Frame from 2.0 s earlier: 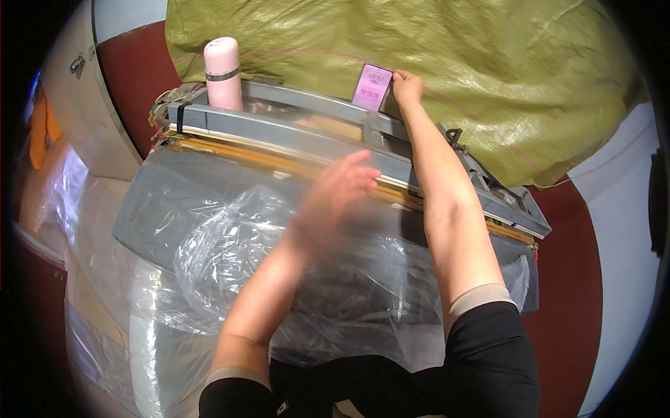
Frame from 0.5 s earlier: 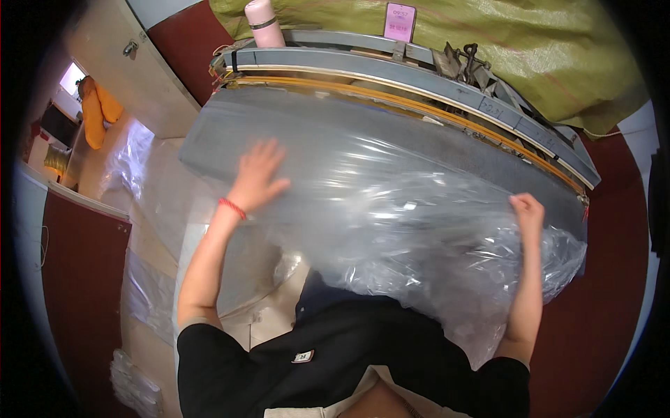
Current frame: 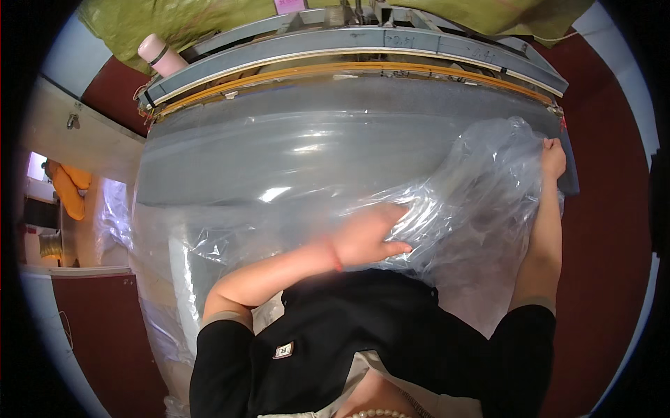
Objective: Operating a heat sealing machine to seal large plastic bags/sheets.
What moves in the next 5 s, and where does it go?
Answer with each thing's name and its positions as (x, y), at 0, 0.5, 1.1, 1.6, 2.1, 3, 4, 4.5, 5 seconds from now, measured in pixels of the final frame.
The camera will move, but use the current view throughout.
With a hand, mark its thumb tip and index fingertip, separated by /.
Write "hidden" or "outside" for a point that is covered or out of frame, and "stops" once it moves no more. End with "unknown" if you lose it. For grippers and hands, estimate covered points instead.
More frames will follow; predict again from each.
large clear plastic sheet: (408, 209) (361, 224) (298, 229) (322, 210) (282, 215) (308, 209) (322, 209) (337, 199) (365, 159)
left hand: (403, 238)/(406, 216) (152, 256)/(170, 239) (112, 248)/(106, 233) (245, 257)/(248, 243) (101, 215)/(106, 212) (194, 184)/(182, 165) (206, 153)/(201, 152) (206, 133)/(203, 133) (173, 110)/(178, 118)
right hand: (547, 139)/(550, 145) (539, 133)/(543, 139) (542, 133)/(547, 139) (544, 134)/(549, 141) (545, 134)/(549, 140) (561, 153)/(564, 159) (561, 152)/(564, 159) (569, 154)/(568, 154) (534, 96)/(535, 100)

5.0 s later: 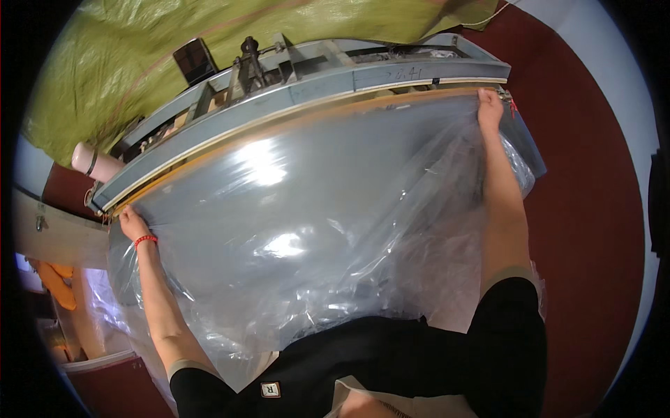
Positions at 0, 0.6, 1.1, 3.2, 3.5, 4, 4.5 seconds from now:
large clear plastic sheet: (314, 225) (318, 217) (304, 244) (363, 224) (382, 233) (402, 234) (309, 279)
left hand: (127, 204)/(134, 209) (126, 202)/(131, 199) (137, 214)/(138, 215) (128, 222)/(122, 224) (389, 217)/(398, 213) (401, 294)/(432, 286) (171, 352)/(181, 313)
right hand: (481, 91)/(482, 94) (495, 89)/(497, 89) (522, 109)/(524, 111) (531, 140)/(535, 143) (530, 141)/(532, 144) (528, 138)/(529, 140) (526, 134)/(531, 135)

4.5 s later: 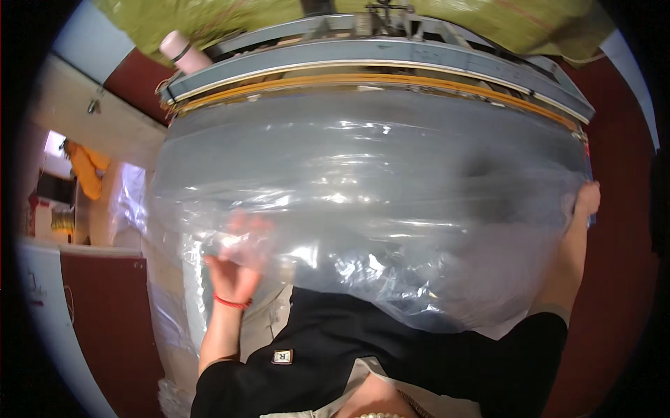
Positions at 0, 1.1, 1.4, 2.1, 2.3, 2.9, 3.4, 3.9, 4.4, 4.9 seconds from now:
large clear plastic sheet: (366, 225) (344, 202) (354, 206) (401, 173) (403, 169) (383, 180) (327, 218) (289, 236) (336, 210) (333, 192)
left hand: (196, 244)/(225, 210) (232, 150)/(228, 134) (223, 130)/(220, 127) (187, 105)/(191, 109) (187, 104)/(190, 109) (180, 117)/(185, 128) (256, 122)/(256, 125) (258, 147)/(244, 146) (204, 217)/(206, 217) (152, 146)/(135, 144)
right hand: (590, 181)/(594, 185) (595, 183)/(597, 188) (606, 191)/(602, 191) (573, 125)/(573, 130) (573, 127)/(575, 133) (589, 142)/(587, 143) (569, 98)/(568, 85) (280, 150)/(274, 146) (509, 104)/(508, 98) (596, 187)/(595, 192)

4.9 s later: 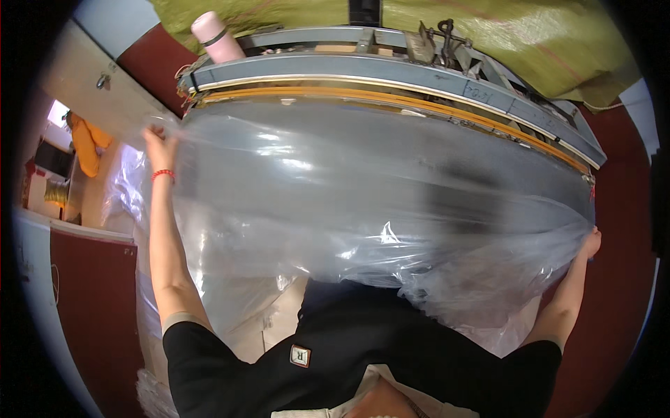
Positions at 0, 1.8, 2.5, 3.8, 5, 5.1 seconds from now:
large clear plastic sheet: (366, 214) (385, 249) (373, 230) (422, 198) (362, 214) (360, 219)
left hand: (164, 135)/(145, 129) (115, 187)/(108, 167) (240, 163)/(244, 143) (226, 93)/(229, 97) (197, 151)/(195, 148) (206, 179)/(197, 166)
right hand: (595, 224)/(593, 229) (590, 216)/(590, 220) (592, 220)/(593, 225) (579, 165)/(577, 167) (447, 142)/(453, 146) (500, 153)/(502, 156)

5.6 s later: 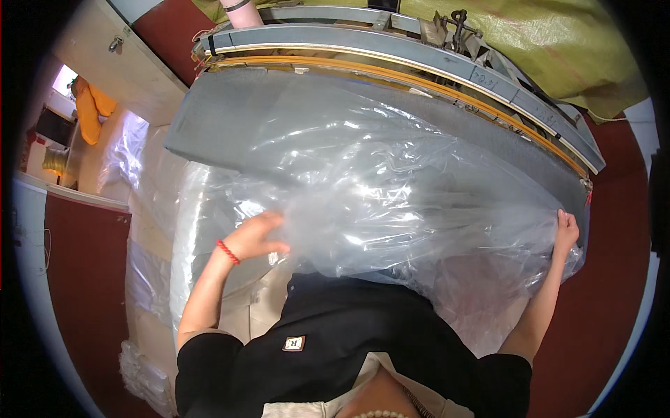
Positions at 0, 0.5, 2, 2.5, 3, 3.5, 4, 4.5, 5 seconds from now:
large clear plastic sheet: (398, 209) (372, 207) (394, 197) (408, 187) (411, 181) (408, 185) (385, 217) (393, 208) (382, 176)
left hand: (283, 236)/(285, 226) (158, 97)/(163, 99) (301, 90)/(296, 89) (268, 58)/(268, 62) (262, 58)/(259, 63) (283, 71)/(283, 67) (349, 131)/(337, 90) (221, 226)/(223, 225) (216, 103)/(186, 91)
right hand: (563, 211)/(563, 217) (562, 213)/(562, 219) (567, 220)/(565, 225) (568, 170)/(567, 172) (563, 151)/(564, 157) (584, 209)/(584, 210) (373, 111)/(371, 85) (550, 128)/(546, 128) (584, 219)/(583, 223)

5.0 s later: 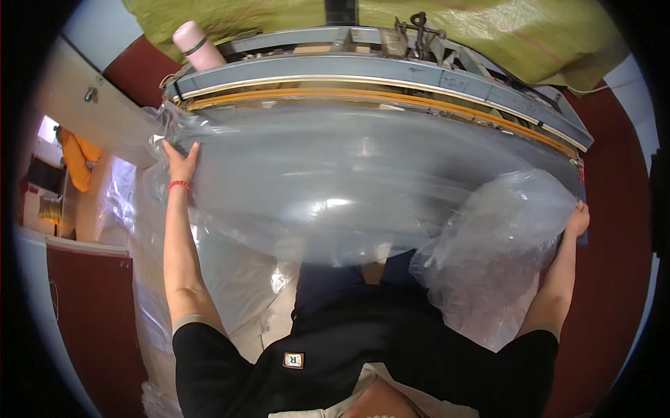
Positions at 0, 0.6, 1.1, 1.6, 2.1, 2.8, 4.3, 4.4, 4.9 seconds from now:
large clear plastic sheet: (366, 199) (434, 225) (416, 223) (450, 245) (387, 243) (376, 219) (404, 195) (406, 197) (366, 207)
left hand: (194, 144)/(164, 136) (219, 138)/(213, 138) (502, 313)/(500, 317) (463, 336)/(460, 324) (160, 223)/(168, 207) (228, 159)/(224, 144) (231, 94)/(229, 100) (224, 95)/(223, 98) (192, 127)/(189, 126)
right hand: (581, 200)/(581, 203) (580, 199)/(580, 207) (579, 202)/(579, 208) (579, 201)/(578, 205) (582, 206)/(581, 208) (584, 207)/(581, 210) (573, 156)/(572, 157) (576, 158)/(575, 158) (429, 101)/(434, 92)

